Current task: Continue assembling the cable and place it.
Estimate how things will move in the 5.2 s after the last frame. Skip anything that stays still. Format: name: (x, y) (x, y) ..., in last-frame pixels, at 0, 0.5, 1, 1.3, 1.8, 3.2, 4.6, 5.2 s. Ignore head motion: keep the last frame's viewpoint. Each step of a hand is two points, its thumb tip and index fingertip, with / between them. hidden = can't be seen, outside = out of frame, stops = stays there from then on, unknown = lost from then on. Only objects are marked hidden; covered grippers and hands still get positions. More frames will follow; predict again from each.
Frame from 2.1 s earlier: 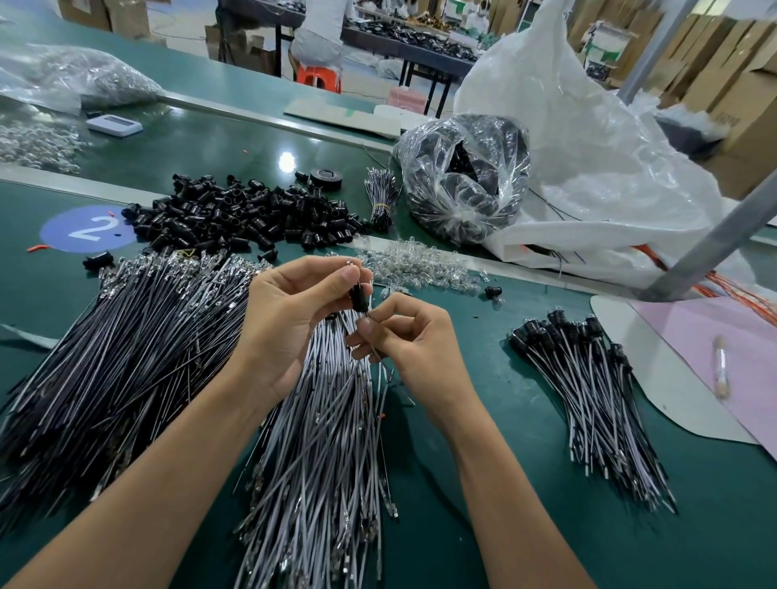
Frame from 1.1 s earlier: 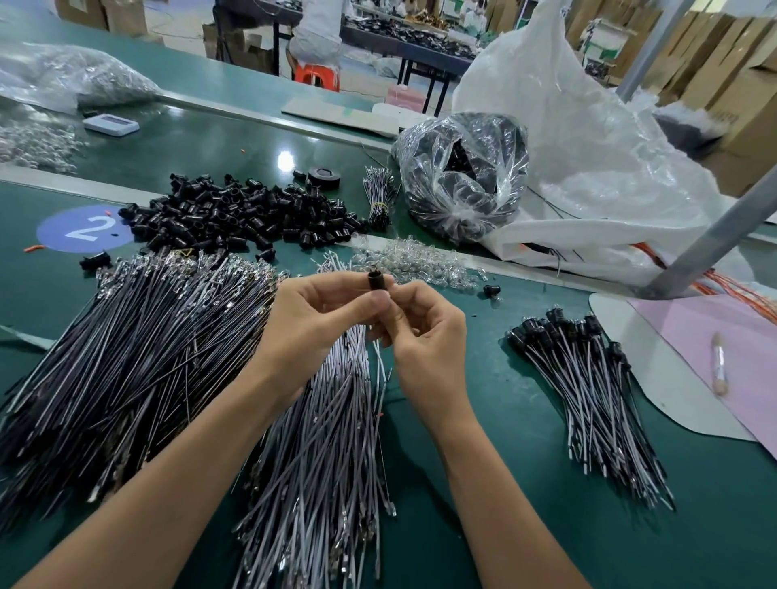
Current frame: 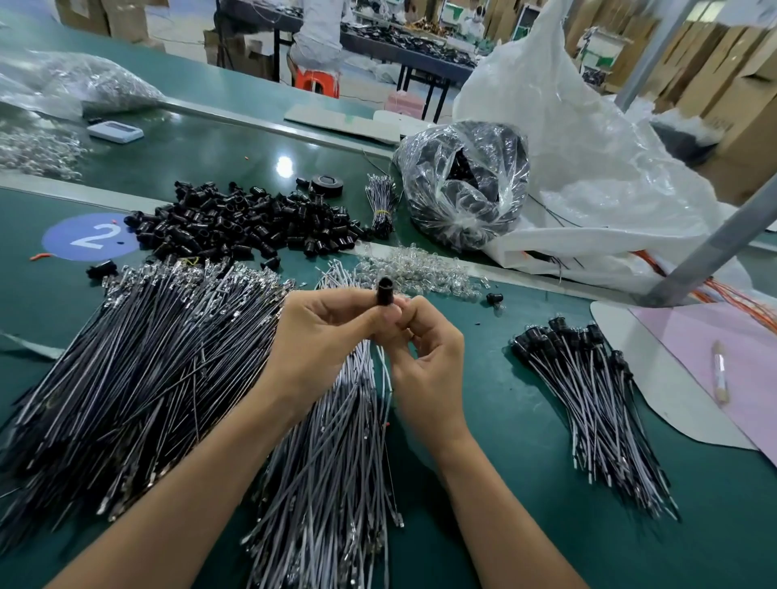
black socket with two wires: (385, 291) (363, 267) (351, 278) (364, 288) (382, 303) (394, 316) (397, 321) (603, 278)
small clear bulb: hidden hidden hidden hidden (395, 295) (402, 311) (399, 318) (605, 259)
left hand: (396, 315)/(403, 297) (367, 282)/(388, 281) (350, 287)/(359, 286) (360, 295)/(366, 294) (387, 314)/(383, 302) (392, 325)/(394, 314) (392, 327)/(397, 315) (304, 250)/(334, 275)
right hand: (378, 310)/(385, 336) (361, 317)/(365, 328) (415, 306)/(392, 291) (381, 301)/(394, 300) (406, 295)/(393, 295) (404, 313)/(397, 311) (397, 325)/(402, 319) (616, 268)/(579, 265)

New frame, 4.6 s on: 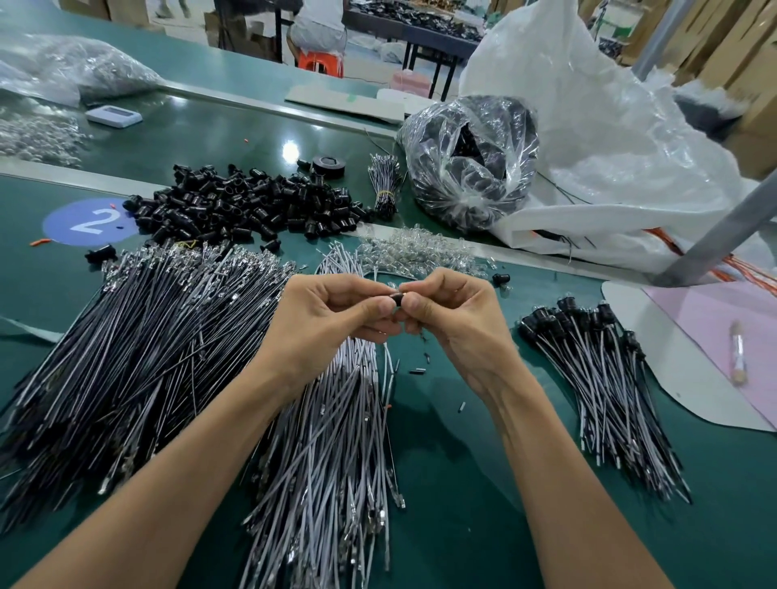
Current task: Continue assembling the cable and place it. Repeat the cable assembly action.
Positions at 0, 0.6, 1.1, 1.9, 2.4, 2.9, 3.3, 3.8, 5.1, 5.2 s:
black socket with two wires: (397, 300) (615, 251) hidden hidden hidden hidden hidden hidden hidden hidden
black wire with metal terminal: hidden hidden hidden hidden hidden hidden hidden hidden (353, 274) (382, 259)
small clear bulb: (399, 298) (617, 231) hidden hidden hidden hidden hidden hidden hidden hidden
left hand: (392, 307)/(398, 295) (300, 228)/(332, 254) (307, 262)/(306, 255) (316, 330)/(313, 320) (289, 312)/(311, 312) (332, 324)/(331, 301) (281, 261)/(288, 249) (339, 321)/(317, 323) (323, 253)/(329, 261) (331, 261)/(339, 272)
right hand: (397, 304)/(402, 299) (628, 241)/(588, 238) (538, 276)/(532, 254) (369, 342)/(377, 355) (384, 310)/(388, 316) (330, 355)/(316, 350) (339, 347)/(355, 365) (354, 346)/(367, 365) (388, 290)/(360, 275) (402, 281)/(380, 254)

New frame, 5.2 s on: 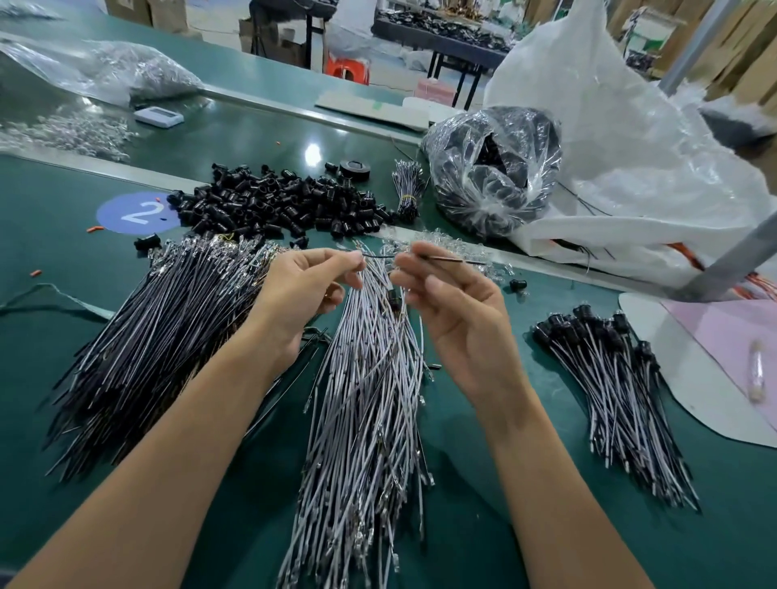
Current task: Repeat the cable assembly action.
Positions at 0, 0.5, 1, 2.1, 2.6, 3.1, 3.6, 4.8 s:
black wire with metal terminal: (407, 257) (515, 296) (487, 310) (560, 245) (502, 264) (460, 277) (442, 284) (438, 283)
gray wire with metal terminal: hidden hidden (325, 326) (526, 273) (566, 366) (602, 452) (597, 452) (595, 452)
left hand: (358, 258)/(365, 268) (349, 317)/(340, 301) (335, 295)/(341, 288) (389, 268)/(394, 283) (299, 239)/(300, 237) (328, 227)/(329, 224) (388, 264)/(386, 255) (405, 282)/(404, 261)
right hand: (425, 278)/(406, 252) (520, 251)/(507, 249) (484, 259)/(472, 260) (576, 222)/(570, 210) (474, 284)/(473, 278) (453, 285)/(453, 280) (435, 293)/(436, 289) (429, 292)/(433, 286)

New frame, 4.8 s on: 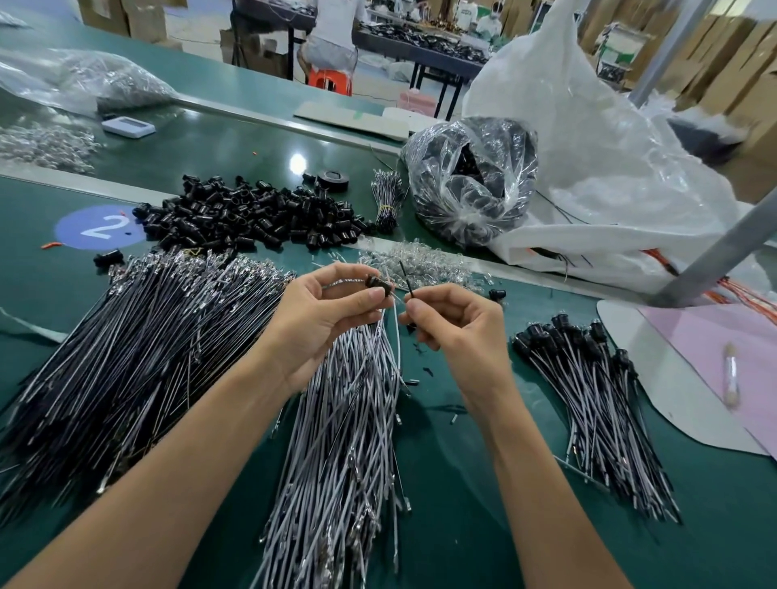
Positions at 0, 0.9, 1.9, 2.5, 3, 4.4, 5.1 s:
black wire with metal terminal: (413, 298) (411, 324) hidden (367, 295) (362, 294) (382, 280) (373, 262)
gray wire with metal terminal: (573, 470) hidden (538, 447) (373, 301) (371, 304) (388, 287) (410, 270)
black plastic socket: (378, 285) (361, 277) (390, 306) (410, 318) (407, 320) (434, 302) (500, 287)
left hand: (378, 298)/(377, 275) (348, 277)/(348, 264) (385, 293)/(388, 292) (300, 249)/(305, 250) (289, 247)/(293, 247) (295, 249)/(302, 250) (208, 226)/(221, 226)
right hand: (404, 306)/(407, 300) (411, 309)/(408, 312) (387, 316)/(393, 302) (400, 327)/(417, 319) (400, 331)/(405, 324) (422, 312)/(426, 294) (487, 294)/(492, 274)

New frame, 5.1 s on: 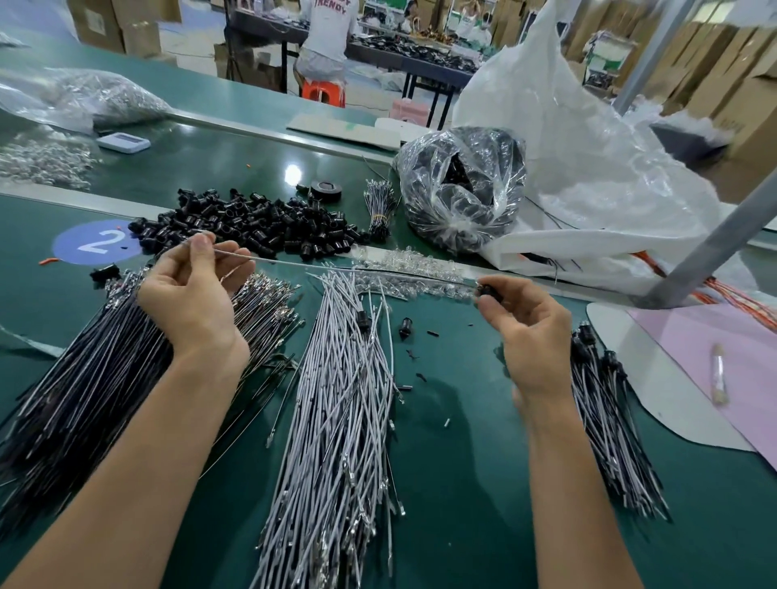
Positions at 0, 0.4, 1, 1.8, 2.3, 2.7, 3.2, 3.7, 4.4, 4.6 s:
black wire with metal terminal: (364, 271) (426, 265) (416, 315) (402, 383) (397, 381) (389, 372) (393, 369) (389, 371) stops
gray wire with metal terminal: (401, 278) (426, 268) (426, 331) (427, 420) (415, 422) (424, 420) (417, 420) (425, 416) (425, 413) (433, 416)
black plastic socket: (488, 293) (570, 274) (557, 220) (385, 306) (385, 315) (377, 311) stops
left hand: (203, 239)/(215, 239) (260, 245)/(272, 248) (340, 268)/(373, 275) (388, 312)/(392, 293) (387, 309)/(392, 300) (375, 295)/(382, 285) (374, 295)/(376, 287) (369, 289)/(371, 281) (373, 292)/(376, 288) (375, 295)/(375, 290)
right hand: (477, 299)/(480, 280) (570, 276)/(558, 261) (528, 239)/(518, 212) (377, 327)/(373, 339) (371, 329)/(373, 325) (379, 329)/(372, 328) (381, 328)/(380, 336) (375, 333)/(376, 336) (375, 334)/(376, 337) (375, 331)/(374, 327)

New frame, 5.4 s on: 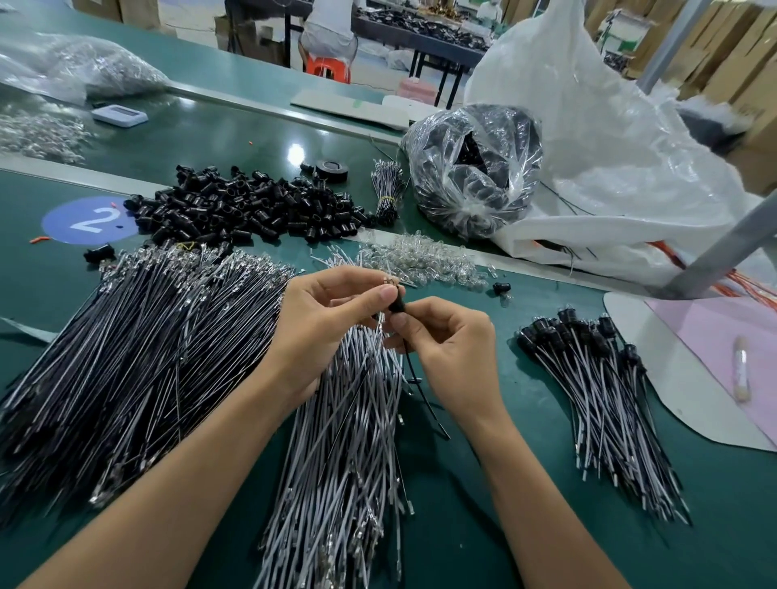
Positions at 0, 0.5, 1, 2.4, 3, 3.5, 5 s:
black wire with metal terminal: (410, 368) (412, 365) (407, 359) (393, 324) (379, 337) (368, 346) (365, 365)
black plastic socket: (396, 301) (396, 289) (395, 287) (396, 283) (389, 271) (356, 270) (395, 293)
left hand: (394, 295)/(391, 282) (407, 306)/(410, 280) (407, 310)/(410, 274) (403, 305)/(410, 290) (401, 289)/(406, 289) (369, 280)/(375, 269) (403, 311)/(399, 281)
right hand: (393, 316)/(387, 315) (396, 312)/(391, 310) (391, 313)/(386, 307) (382, 313)/(383, 323) (375, 321)/(366, 318) (427, 283)/(421, 270) (408, 285)/(404, 278)

